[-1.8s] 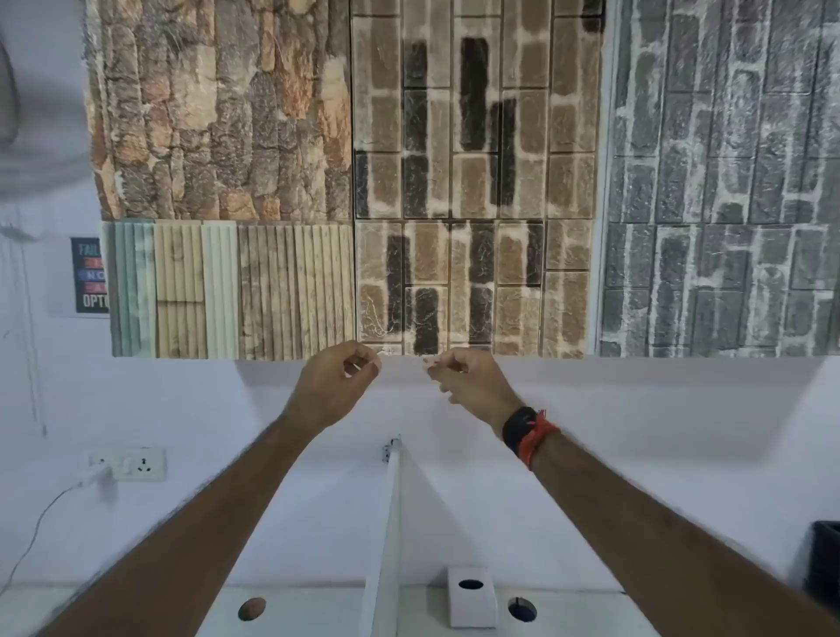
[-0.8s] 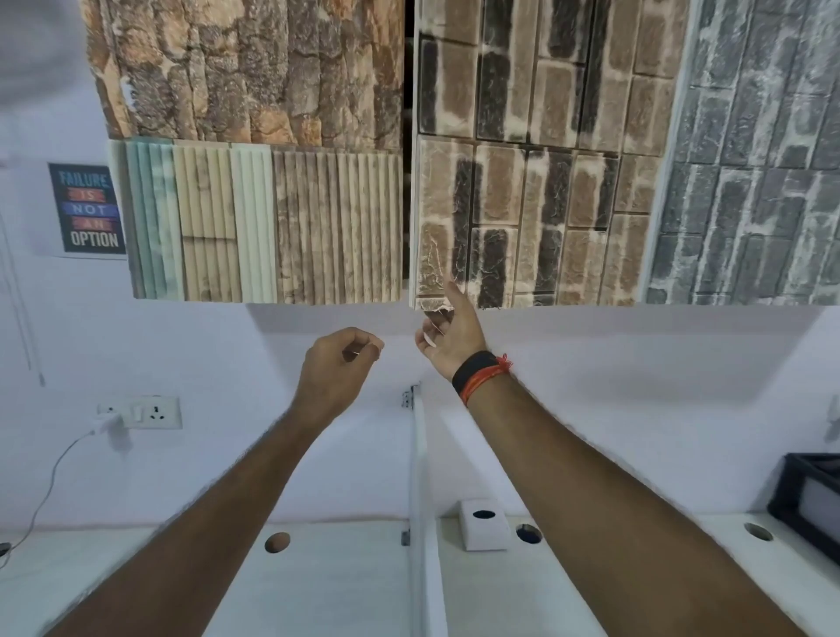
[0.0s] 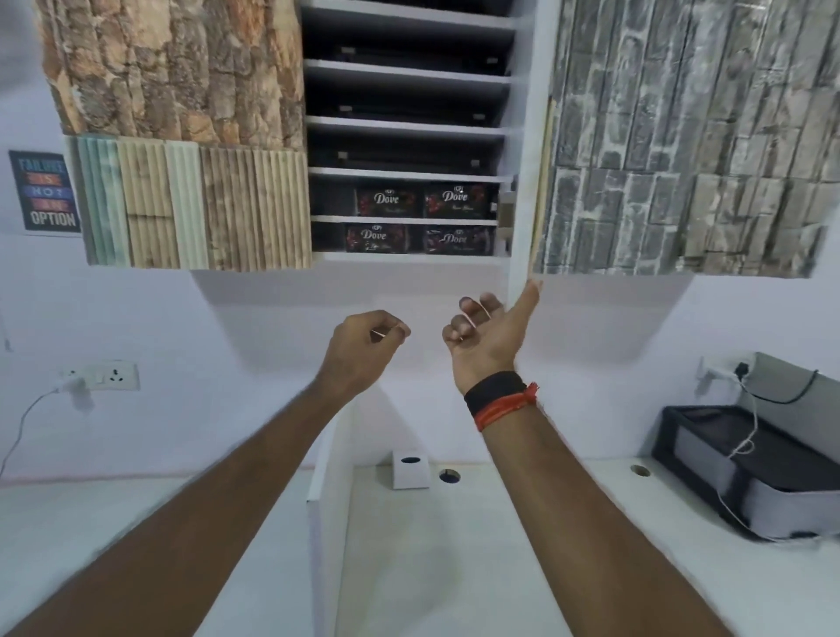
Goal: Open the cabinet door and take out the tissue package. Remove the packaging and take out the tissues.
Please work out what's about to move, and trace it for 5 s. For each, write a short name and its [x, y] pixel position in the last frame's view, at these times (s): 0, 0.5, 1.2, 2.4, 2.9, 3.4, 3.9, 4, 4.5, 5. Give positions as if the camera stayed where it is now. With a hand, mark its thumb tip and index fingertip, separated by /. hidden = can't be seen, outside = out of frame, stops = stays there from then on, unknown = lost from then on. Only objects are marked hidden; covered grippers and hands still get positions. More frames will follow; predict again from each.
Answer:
brown brick-patterned cabinet door: [535, 125] [599, 146] [599, 146] [599, 146] [599, 146] [599, 146] hidden hidden hidden hidden
black and clear Dove tissue packaging: [377, 238] [377, 238] [371, 237] [369, 247] [388, 323] [401, 432] [422, 511] [422, 519] [434, 542] [429, 562]
stack of white tissues: hidden hidden hidden hidden hidden [400, 421] [424, 500] [425, 507] [440, 532] [438, 547]
left hand: [402, 327]/[407, 335] [383, 314]/[390, 322] [343, 297]/[351, 301] [362, 297]/[368, 298] [398, 360]/[402, 358] [406, 427]/[412, 438] [422, 518]/[422, 510] [423, 525]/[422, 518] [425, 534]/[425, 533] [416, 534]/[416, 543]
right hand: [532, 280]/[480, 301] [422, 268]/[415, 294] [388, 244]/[388, 226] [388, 255]/[382, 241] [403, 332]/[397, 316] [410, 465]/[403, 439] [460, 471]/[454, 469] [458, 476]/[452, 475] [446, 505]/[450, 504] [436, 529]/[430, 534]

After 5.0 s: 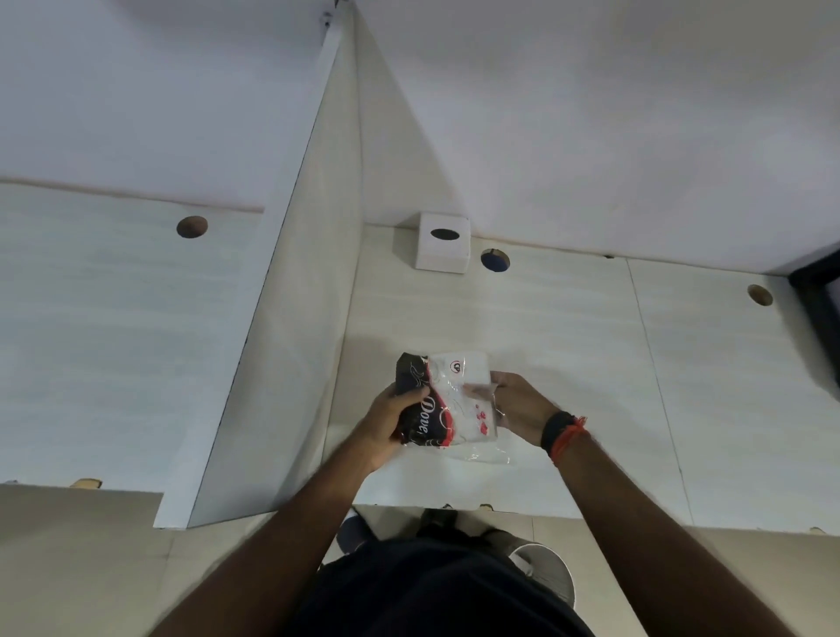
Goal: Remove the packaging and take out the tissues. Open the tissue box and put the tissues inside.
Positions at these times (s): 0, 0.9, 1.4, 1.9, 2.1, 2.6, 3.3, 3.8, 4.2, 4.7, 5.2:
black and clear Dove tissue packaging: [446, 403] [412, 418] [420, 429] stops
stack of white tissues: [462, 397] [443, 407] [448, 411] stops
white tissue box with oval slot: [444, 243] [444, 243] [444, 243] [438, 233] [431, 241] [416, 316] [444, 317] [466, 298] [479, 291] [457, 288] [466, 281]
grey square tissue box lid: hidden hidden hidden hidden hidden [394, 325] [418, 328] [406, 317] [399, 326] [386, 315] [384, 316]
left hand: [434, 396]/[433, 389] [400, 393]/[404, 399] [380, 359]/[384, 356] [370, 358]/[375, 359] [376, 349]/[379, 350] [405, 317]/[407, 311] [426, 323]/[426, 312] [394, 306]/[418, 307] [382, 321]/[392, 329] [377, 323]/[372, 324] [382, 352]/[387, 358]
right hand: [464, 391]/[455, 385] [456, 406]/[458, 406] [422, 294]/[452, 276] [411, 239]/[461, 223] [410, 249]/[451, 232] [427, 323]/[425, 304] [449, 327]/[450, 307] [479, 300]/[461, 300] [497, 298]/[473, 310] [482, 307]/[470, 316] [480, 344]/[488, 355]

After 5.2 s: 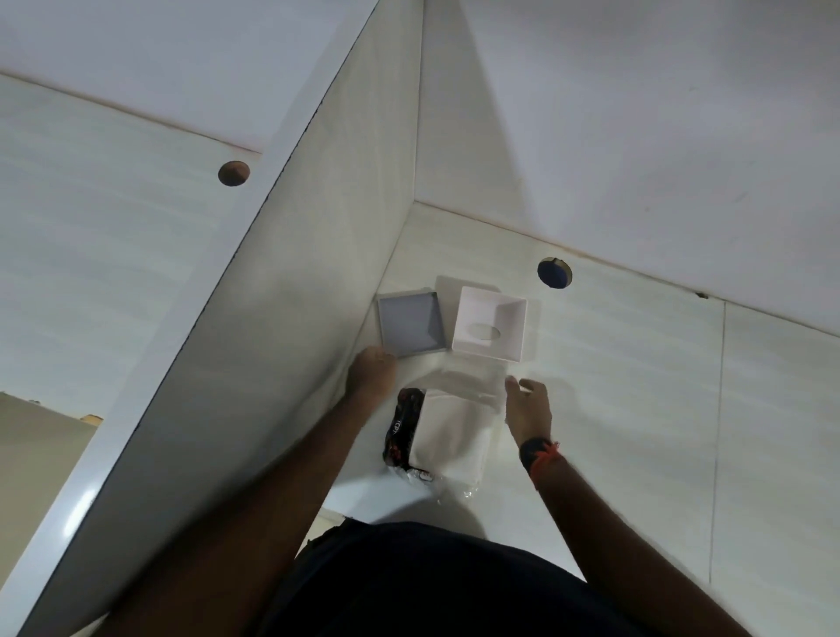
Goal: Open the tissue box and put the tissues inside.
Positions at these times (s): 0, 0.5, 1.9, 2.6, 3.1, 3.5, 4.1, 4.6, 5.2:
stack of white tissues: [451, 435] [452, 434] [503, 339] [491, 319] [493, 320] [493, 318] [497, 319] [496, 319] [499, 326]
left hand: [392, 362]/[397, 368] [439, 425]/[435, 427] [478, 331]/[476, 333] [460, 308]/[463, 317] [464, 310]/[458, 310] [465, 310]/[451, 304] [470, 333]/[484, 305] [452, 356]/[466, 327] [467, 344]/[467, 315]
right hand: [506, 376]/[514, 386] [461, 430]/[469, 454] [539, 322]/[521, 327] [519, 316]/[513, 312] [522, 316]/[521, 315] [520, 312]/[523, 311] [518, 348]/[513, 306] [519, 346]/[508, 304] [513, 341]/[514, 305]

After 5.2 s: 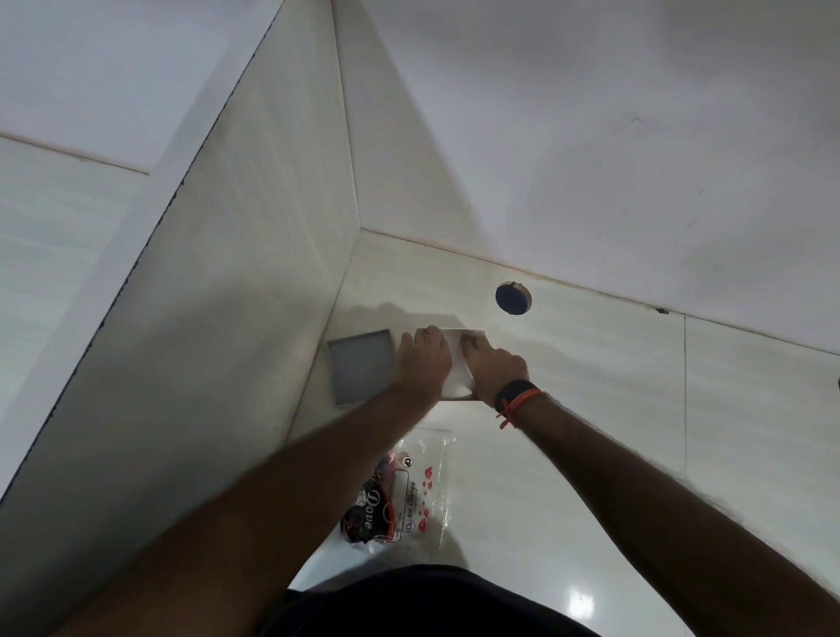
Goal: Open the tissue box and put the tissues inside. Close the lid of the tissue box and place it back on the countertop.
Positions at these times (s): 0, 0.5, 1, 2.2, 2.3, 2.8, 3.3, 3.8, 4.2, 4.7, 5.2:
black and clear Dove tissue packaging: [399, 496] [399, 496] [399, 496] [399, 496] [399, 496] [399, 496] [399, 496] [399, 496] [399, 496] [399, 496] [318, 522]
white tissue box with oval slot: [455, 373] [455, 373] [455, 373] [455, 373] hidden hidden hidden [439, 364] [425, 324] [446, 272] [449, 271]
grey square tissue box lid: [362, 365] [362, 365] [360, 349] [452, 363] [451, 364] [452, 370] [451, 368] [436, 402] hidden hidden hidden
left hand: [424, 385]/[423, 353] [404, 352]/[413, 343] [360, 397]/[364, 394] [414, 364]/[413, 378] [414, 366]/[412, 379] [416, 369]/[413, 383] [419, 369]/[422, 379] [417, 346]/[402, 346] [392, 343]/[373, 334] [361, 389]/[362, 379] [328, 442]/[320, 418]
right hand: [473, 378]/[472, 339] [475, 368]/[476, 338] [452, 404]/[444, 402] [488, 361]/[488, 358] [489, 361]/[487, 360] [489, 369]/[485, 370] [479, 371]/[478, 386] [480, 347]/[473, 375] [444, 331]/[444, 341] [460, 273]/[471, 297] [444, 363]/[442, 371]

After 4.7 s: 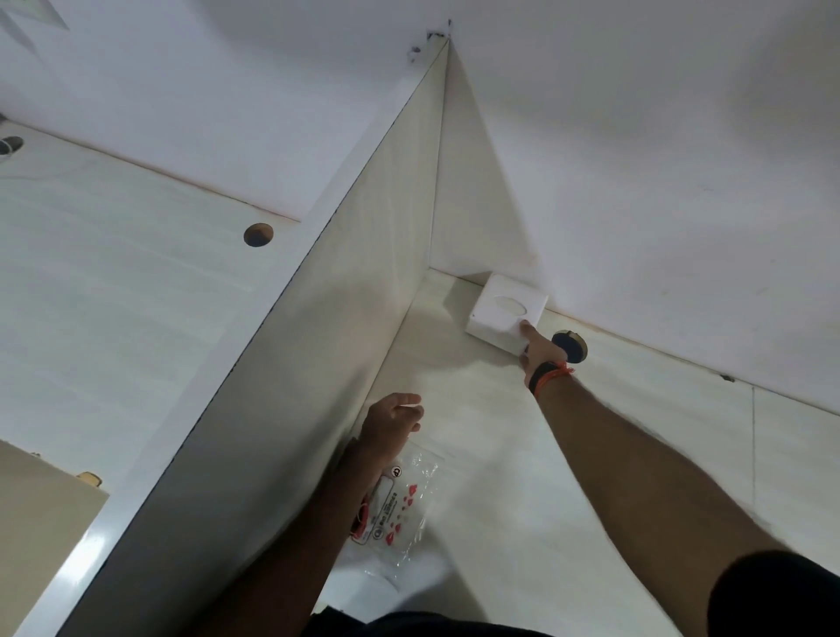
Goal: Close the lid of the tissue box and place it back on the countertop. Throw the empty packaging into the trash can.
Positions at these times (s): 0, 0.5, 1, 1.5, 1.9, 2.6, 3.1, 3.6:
black and clear Dove tissue packaging: [388, 502] [385, 512] [401, 565] [427, 614] outside outside outside outside
left hand: [419, 413]/[420, 404] [381, 460]/[376, 436] [375, 526]/[360, 512] [384, 576]/[400, 569] outside outside outside outside
right hand: [521, 315]/[528, 341] [499, 399]/[496, 407] [439, 532]/[439, 532] [484, 612]/[480, 581] outside outside outside outside

